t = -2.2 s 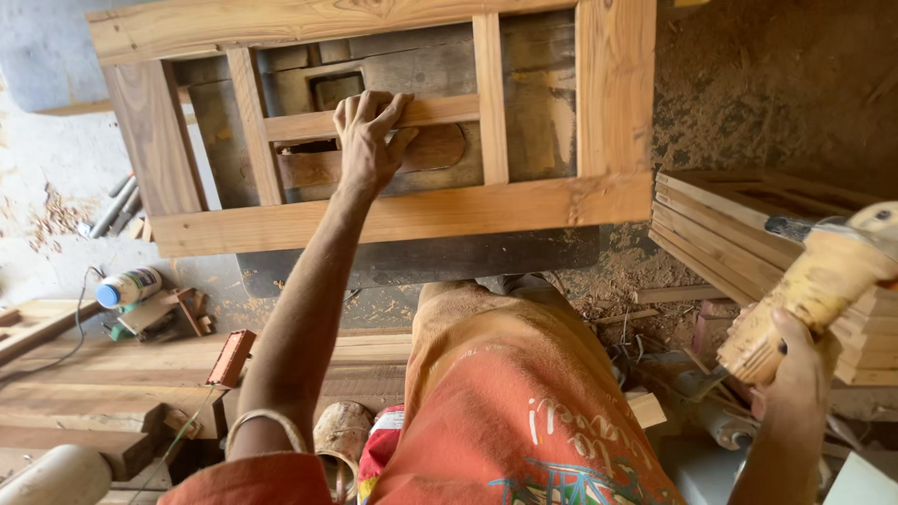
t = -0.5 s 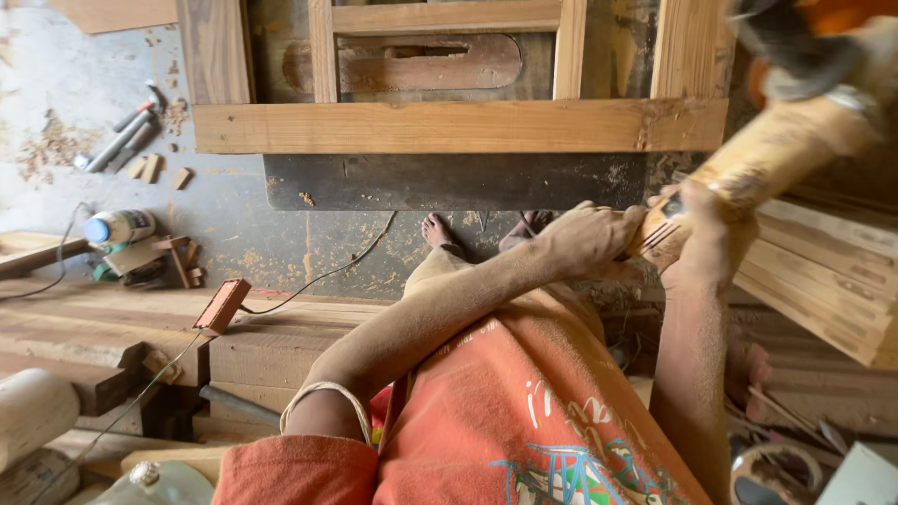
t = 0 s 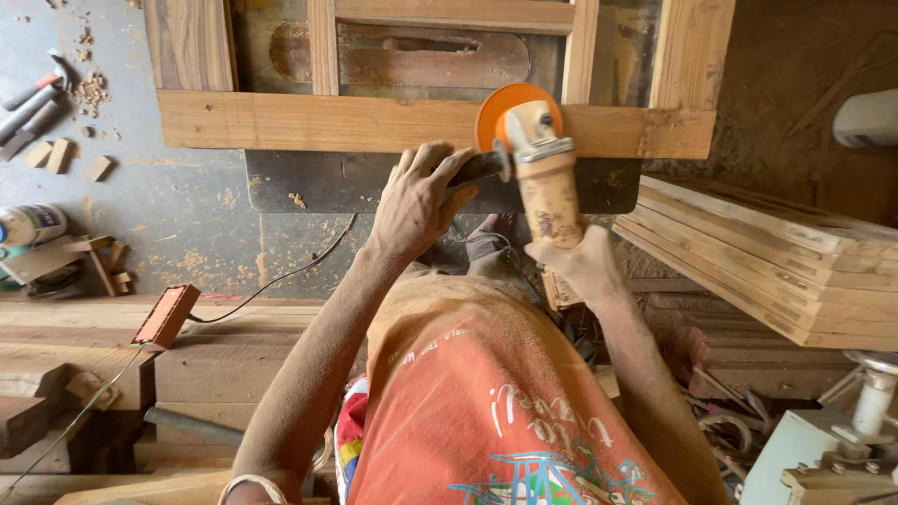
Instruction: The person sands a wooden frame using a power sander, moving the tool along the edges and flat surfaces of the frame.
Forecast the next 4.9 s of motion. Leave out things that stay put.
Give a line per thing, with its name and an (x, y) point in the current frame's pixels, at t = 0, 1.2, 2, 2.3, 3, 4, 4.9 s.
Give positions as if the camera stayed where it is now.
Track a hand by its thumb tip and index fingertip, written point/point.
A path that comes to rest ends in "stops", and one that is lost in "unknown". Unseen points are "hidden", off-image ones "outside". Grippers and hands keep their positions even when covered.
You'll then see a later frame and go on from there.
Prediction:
power sander with orange disc: (544, 182) (618, 110) outside outside (345, 74) (396, 115) (529, 164)
left hand: (477, 191)/(470, 146) (556, 102)/(557, 69) outside outside (287, 112)/(269, 69) (334, 146)/(316, 106) (476, 174)/(466, 140)
right hand: (538, 251)/(546, 238) (612, 177)/(617, 171) (498, 58)/(518, 50) (389, 13)/(416, 5) (384, 146)/(404, 114) (426, 183)/(443, 150) (548, 211)/(549, 202)

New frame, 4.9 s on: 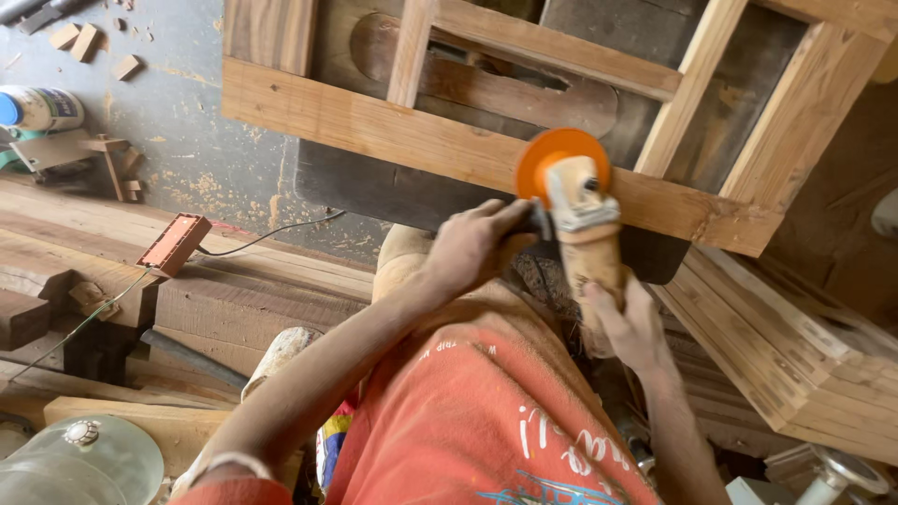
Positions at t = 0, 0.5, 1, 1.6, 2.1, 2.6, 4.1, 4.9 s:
power sander with orange disc: (586, 238) (668, 282) (390, 166) (280, 50) (255, 70) outside outside (814, 39)
left hand: (532, 238)/(532, 198) (620, 270)/(623, 233) (331, 188)/(320, 155) (219, 85)/(203, 56) (192, 96)/(166, 66) outside outside (755, 10)/outside
right hand: (591, 289)/(591, 270) (664, 327)/(653, 321) (424, 209)/(444, 188) (322, 105)/(351, 90) (308, 105)/(339, 79) outside outside (814, 86)/(779, 103)

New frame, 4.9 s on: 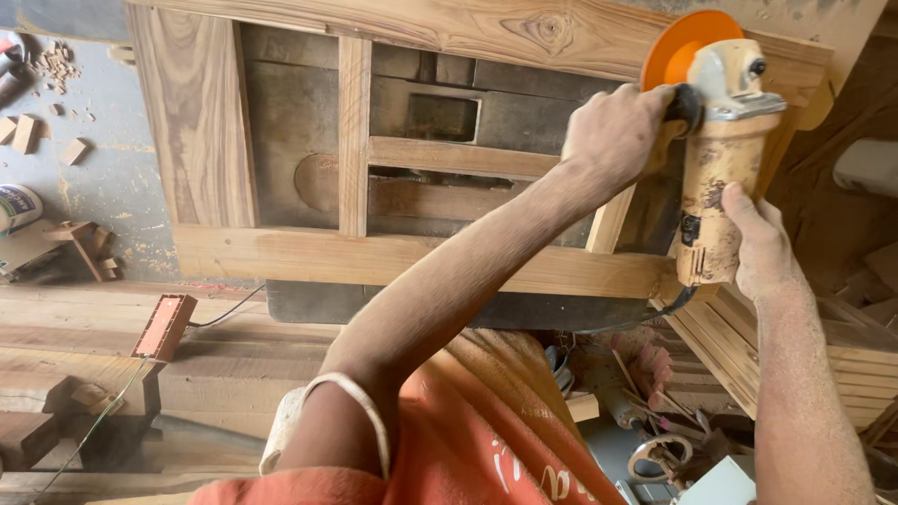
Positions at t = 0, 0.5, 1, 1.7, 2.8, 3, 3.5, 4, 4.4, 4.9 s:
power sander with orange disc: (728, 143) (562, 96) (223, 29) (635, 86) (770, 121) (655, 78) (425, 40) (398, 143) (399, 198) (390, 276)
left hand: (670, 123)/(662, 99) (499, 88)/(481, 57) (152, 47)/(127, 15) (573, 84)/(554, 47) (708, 97)/(714, 65) (588, 69)/(580, 33) (368, 49)/(340, 11) (334, 158)/(309, 122) (339, 216)/(315, 182) (332, 294)/(315, 263)
right hand: (732, 186)/(708, 185) (575, 138)/(571, 133) (251, 58)/(305, 61) (652, 134)/(638, 139) (778, 158)/(739, 160) (672, 120)/(648, 128) (445, 78)/(459, 101) (424, 184)/(445, 186) (424, 232)/(443, 227) (416, 307)/(437, 278)

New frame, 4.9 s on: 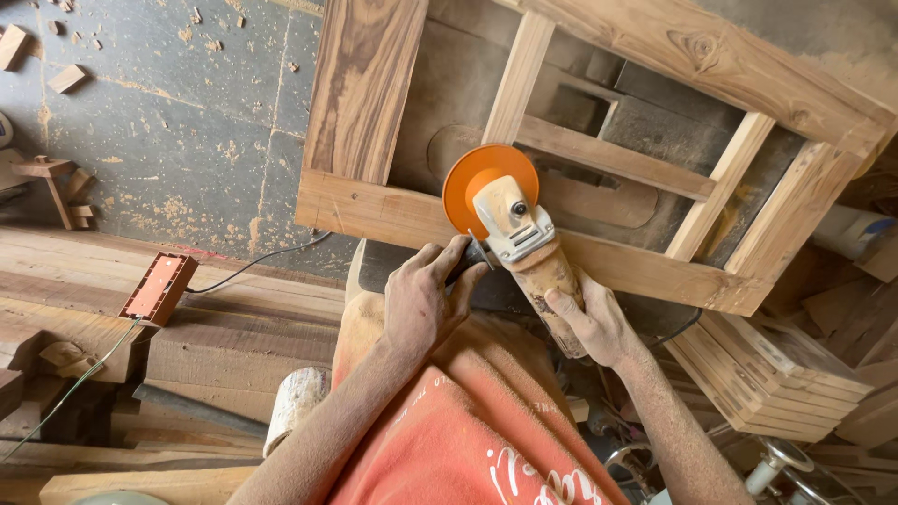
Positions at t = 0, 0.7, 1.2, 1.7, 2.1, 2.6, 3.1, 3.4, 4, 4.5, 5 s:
power sander with orange disc: (530, 257) (487, 285) (360, 232) (578, 304) (740, 344) (738, 346) (508, 285) (393, 253) (393, 247) (441, 259) (588, 309)
left hand: (483, 266)/(465, 234) (431, 304)/(413, 271) (318, 267)/(297, 239) (549, 307)/(538, 277) (714, 325)/(713, 302) (714, 332)/(706, 309) (465, 305)/(446, 272) (341, 281)/(319, 250) (332, 275)/(313, 244) (382, 283)/(364, 253) (541, 320)/(528, 286)
right hand: (552, 289)/(551, 266) (507, 313)/(513, 294) (402, 280)/(429, 249) (596, 346)/(581, 340) (738, 377)/(700, 361) (729, 375)/(701, 363) (535, 315)/(524, 292) (426, 282)/(427, 259) (433, 275)/(435, 263) (471, 291)/(471, 275) (606, 341)/(595, 331)

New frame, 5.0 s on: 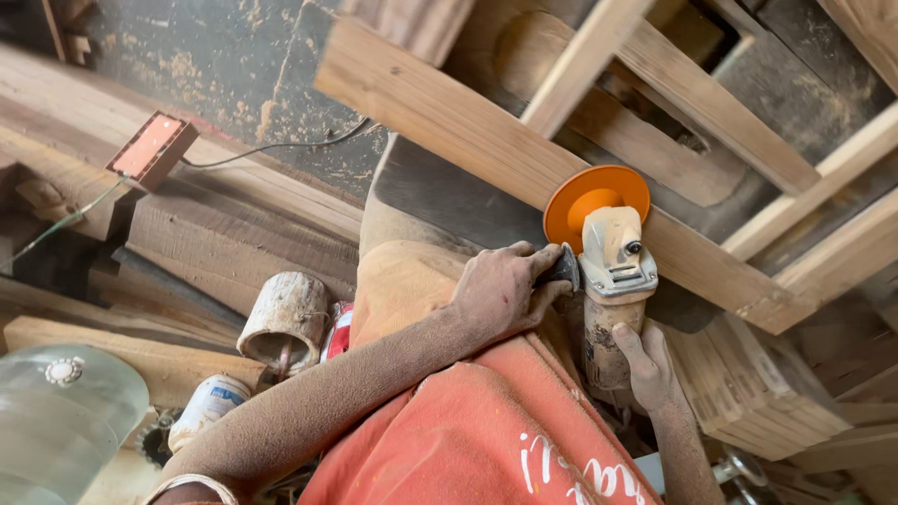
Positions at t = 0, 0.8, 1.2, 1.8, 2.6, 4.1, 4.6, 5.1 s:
power sander with orange disc: (615, 288) (735, 366) (636, 282) (415, 85) outside (445, 74) outside outside
left hand: (564, 287)/(558, 246) (723, 338)/(725, 328) (589, 286)/(586, 251) (328, 108)/(310, 68) outside (356, 23)/outside outside outside
right hand: (620, 327)/(608, 314) (735, 389)/(710, 365) (645, 312)/(621, 304) (452, 133)/(463, 134) outside (441, 136)/(428, 176) outside outside

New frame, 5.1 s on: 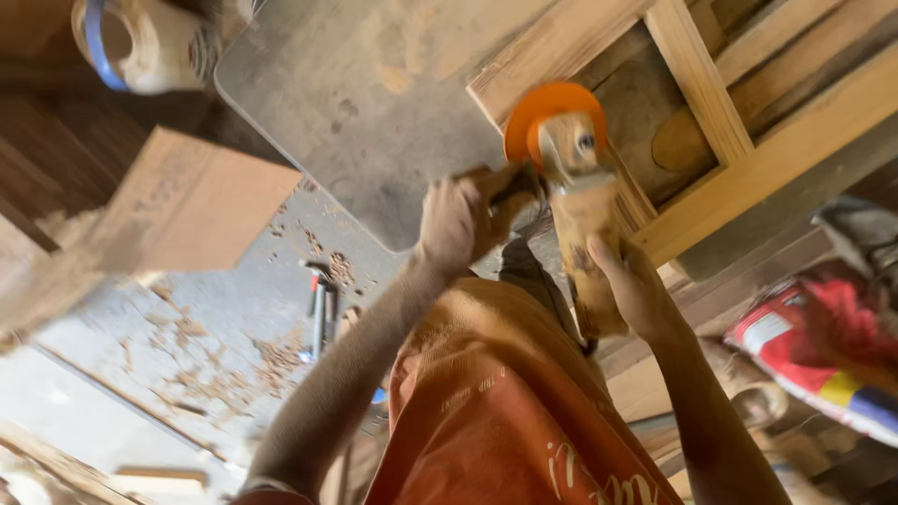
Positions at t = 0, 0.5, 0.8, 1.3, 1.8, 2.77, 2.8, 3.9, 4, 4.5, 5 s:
power sander with orange disc: (579, 203) (689, 343) (749, 392) (787, 397) (791, 373) (636, 263) (626, 253) (695, 96) (662, 114) (610, 206) (676, 299)
wooden frame with crossbars: (793, 28) (793, 28) (710, 111) (759, 146) (771, 154) (745, 129) stops
left hand: (518, 185)/(518, 166) (572, 232)/(553, 232) (579, 204)/(574, 211) (540, 160)/(534, 163) (562, 177)/(555, 167) (587, 248)/(588, 206) (583, 242)/(584, 201) (657, 32)/(648, 30) (615, 81)/(608, 69) (571, 193)/(568, 164) (654, 273)/(652, 244)
right hand: (592, 238)/(574, 238) (650, 378)/(639, 378) (690, 407)/(689, 404) (742, 420)/(743, 405) (746, 406)/(745, 381) (585, 332)/(600, 319) (578, 325)/(596, 309) (707, 121)/(663, 136) (659, 162)/(624, 168) (615, 259)/(595, 259) (656, 331)/(628, 324)

